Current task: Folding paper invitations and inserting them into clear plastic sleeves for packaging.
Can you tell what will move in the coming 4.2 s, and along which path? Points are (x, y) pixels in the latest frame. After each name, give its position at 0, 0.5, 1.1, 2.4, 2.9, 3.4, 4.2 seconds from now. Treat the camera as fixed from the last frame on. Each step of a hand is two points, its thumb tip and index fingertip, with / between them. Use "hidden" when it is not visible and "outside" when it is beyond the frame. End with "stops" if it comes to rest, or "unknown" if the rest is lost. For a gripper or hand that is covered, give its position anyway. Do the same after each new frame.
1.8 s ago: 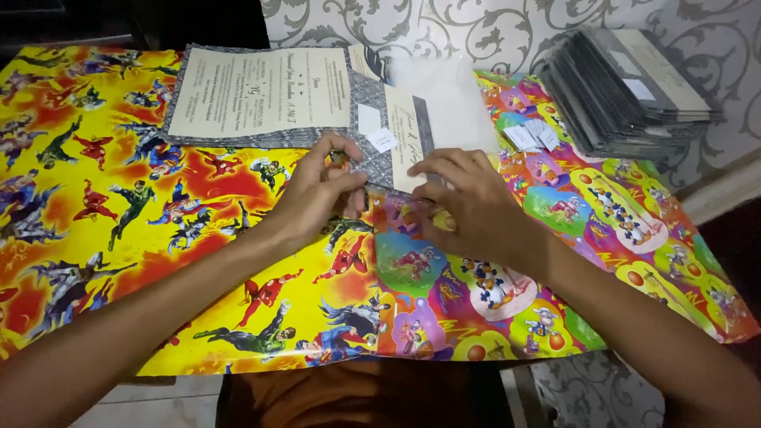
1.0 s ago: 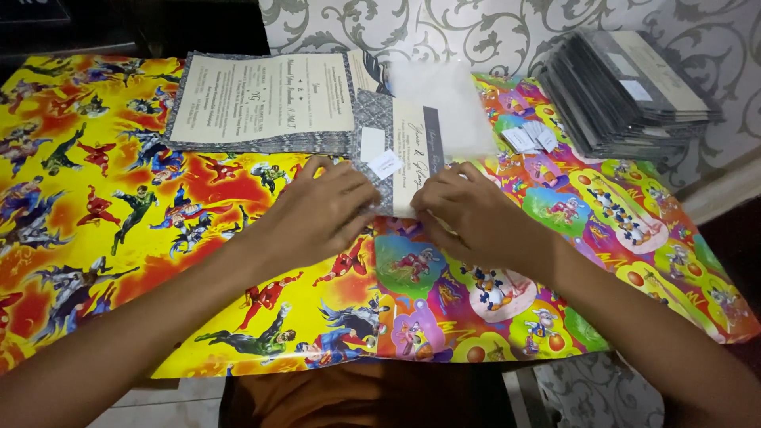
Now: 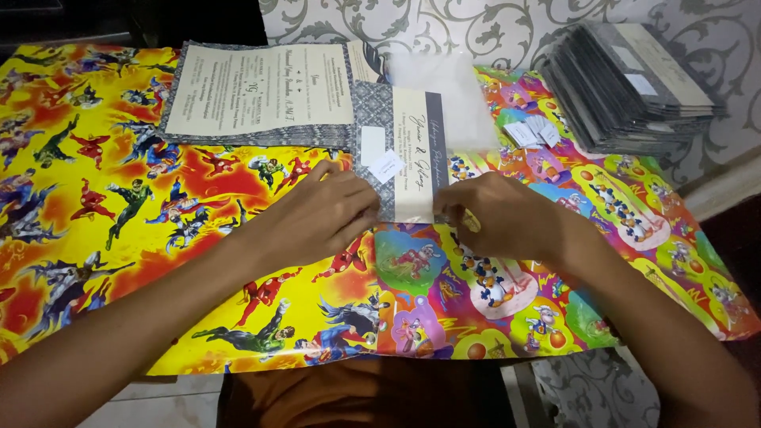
left hand: (374, 222)/(379, 213) (373, 221)/(376, 215) (372, 214)/(381, 201) (353, 217)/(367, 212) (355, 215)/(368, 212) (358, 210)/(366, 212) (360, 192)/(355, 199)
right hand: (459, 229)/(442, 217) (459, 229)/(444, 220) (464, 227)/(446, 212) (465, 204)/(464, 204) (425, 215)/(427, 216) (421, 214)/(428, 219) (432, 204)/(449, 203)

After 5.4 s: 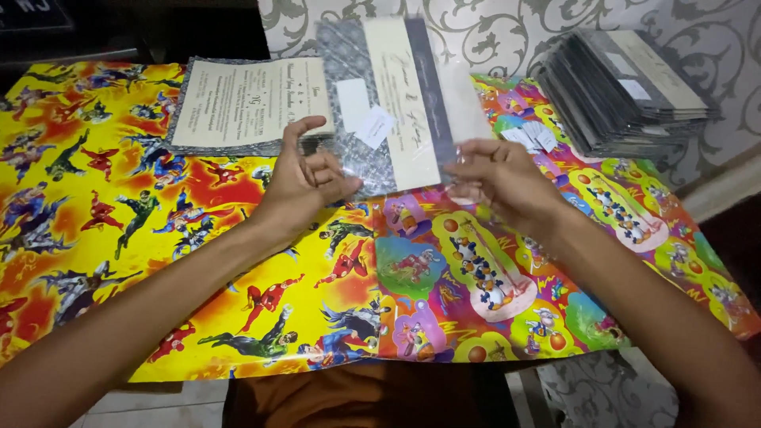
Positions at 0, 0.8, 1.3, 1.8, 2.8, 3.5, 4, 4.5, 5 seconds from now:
folded invitation in clear sleeve: (386, 107) (425, 89) (408, 151) (398, 159) (393, 153) (393, 140) (377, 181) (382, 194) (384, 203)
left hand: (357, 182)/(325, 124) (310, 128)/(285, 105) (331, 165)/(328, 157) (338, 166)/(318, 125) (338, 155)/(319, 120) (332, 156)/(324, 133) (306, 126)/(305, 128) (303, 132)/(312, 136) (314, 137)/(320, 139)
right hand: (450, 166)/(445, 153) (505, 103)/(505, 106) (470, 188)/(466, 148) (459, 179)/(460, 137) (448, 179)/(446, 144) (451, 166)/(459, 121) (457, 164)/(451, 153) (453, 141)/(446, 165) (461, 141)/(450, 155)

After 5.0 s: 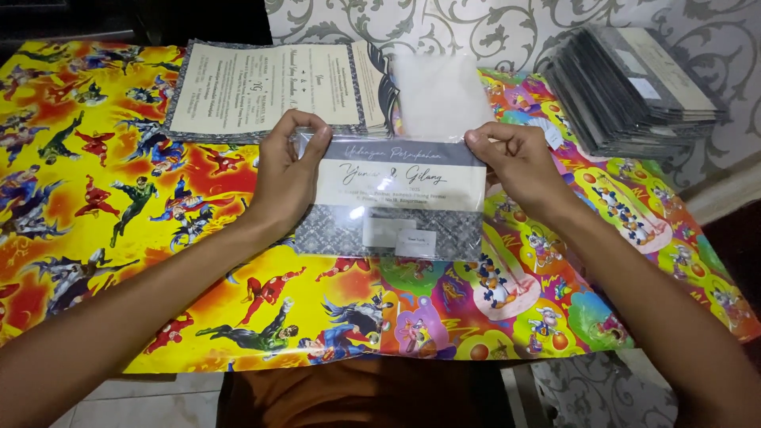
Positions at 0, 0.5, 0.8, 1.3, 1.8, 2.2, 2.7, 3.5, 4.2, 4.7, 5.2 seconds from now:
folded invitation in clear sleeve: (390, 196) (352, 170) (360, 189) (455, 103) (400, 143) (394, 150) (556, 32) (643, 63) (658, 63) (662, 64) (665, 65)
left hand: (319, 126)/(326, 128) (291, 96)/(287, 93) (299, 109)/(303, 104) (289, 97)/(309, 104) (311, 123)/(309, 112) (305, 123)/(300, 113) (344, 176)/(346, 173) (352, 186)/(348, 188) (351, 185)/(350, 189) (352, 187)/(352, 188) (323, 143)/(321, 135)
right hand: (470, 134)/(458, 149) (440, 180)/(432, 169) (424, 233)/(407, 234) (512, 165)/(509, 152) (469, 186)/(462, 182) (446, 198)/(441, 201) (581, 73)/(584, 92) (662, 122)/(649, 104) (633, 95)/(635, 90) (630, 100)/(646, 85) (592, 106)/(631, 88)

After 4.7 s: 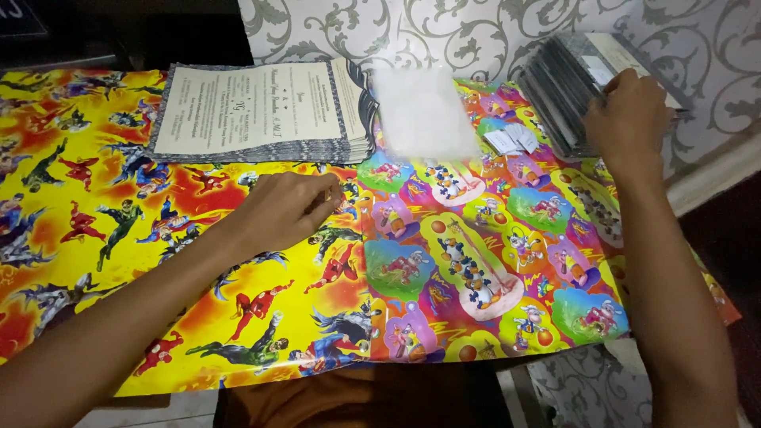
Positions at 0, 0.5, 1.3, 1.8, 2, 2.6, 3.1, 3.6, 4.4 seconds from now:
cream and navy paper invitation: (259, 108) (259, 108) (262, 111) (305, 133) (324, 166) (367, 181) (382, 186) (384, 185) (384, 200)
left hand: (337, 200)/(337, 201) (307, 159)/(305, 151) (279, 176)/(288, 146) (330, 180)/(326, 168) (340, 184)/(349, 160) (308, 159)/(286, 145) (323, 187)/(338, 187) (352, 203)/(356, 196) (352, 201)/(355, 217)
right hand: (597, 104)/(611, 90) (563, 111)/(597, 93) (537, 97)/(561, 76) (457, 118)/(441, 149) (421, 153)/(424, 166) (427, 181)/(430, 165) (440, 162)/(436, 167) (417, 227)/(406, 208) (464, 326)/(400, 234)

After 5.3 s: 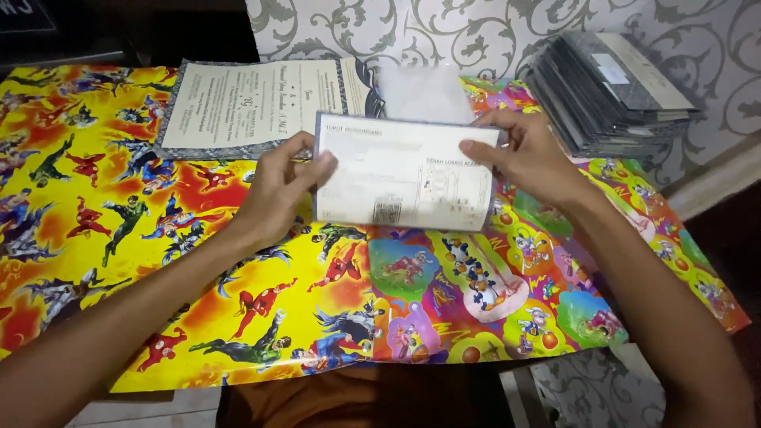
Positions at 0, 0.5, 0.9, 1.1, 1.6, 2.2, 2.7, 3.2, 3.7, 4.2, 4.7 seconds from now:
cream and navy paper invitation: (405, 172) (399, 224) (396, 223) (391, 225) (395, 239) (395, 246) (397, 244) (390, 244) (390, 231) (394, 124) (369, 155)
left hand: (327, 154)/(335, 156) (363, 218)/(369, 208) (371, 236)/(373, 226) (368, 213)/(369, 199) (357, 215)/(358, 176) (363, 223)/(358, 219) (354, 211)/(358, 199) (352, 199)/(347, 198) (340, 170)/(337, 173) (321, 165)/(341, 144) (362, 210)/(357, 189)
right hand: (460, 148)/(459, 137) (434, 209)/(442, 191) (427, 243)/(420, 230) (429, 255)/(410, 236) (427, 268)/(413, 240) (420, 214)/(418, 205) (419, 207)/(415, 198) (426, 212)/(421, 210) (437, 211)/(421, 208) (441, 157)/(437, 145) (438, 184)/(428, 176)

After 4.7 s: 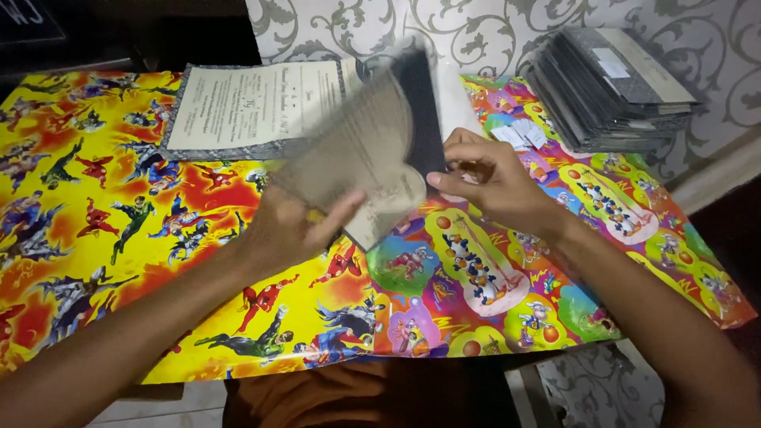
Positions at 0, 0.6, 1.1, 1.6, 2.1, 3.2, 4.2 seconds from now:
cream and navy paper invitation: (366, 152) (390, 212) (448, 186) (408, 219) (404, 235) (399, 182) (387, 232)
left hand: (360, 206)/(354, 186) (369, 225)/(396, 225) (339, 181)/(339, 140) (359, 181)/(370, 169) (343, 168)/(345, 184) (305, 142)/(318, 172) (347, 194)/(349, 173)
right hand: (436, 180)/(426, 172) (430, 190)/(419, 131) (463, 122)/(455, 116) (407, 192)/(402, 149) (394, 305)/(396, 150) (415, 237)/(413, 146) (398, 295)/(370, 198)

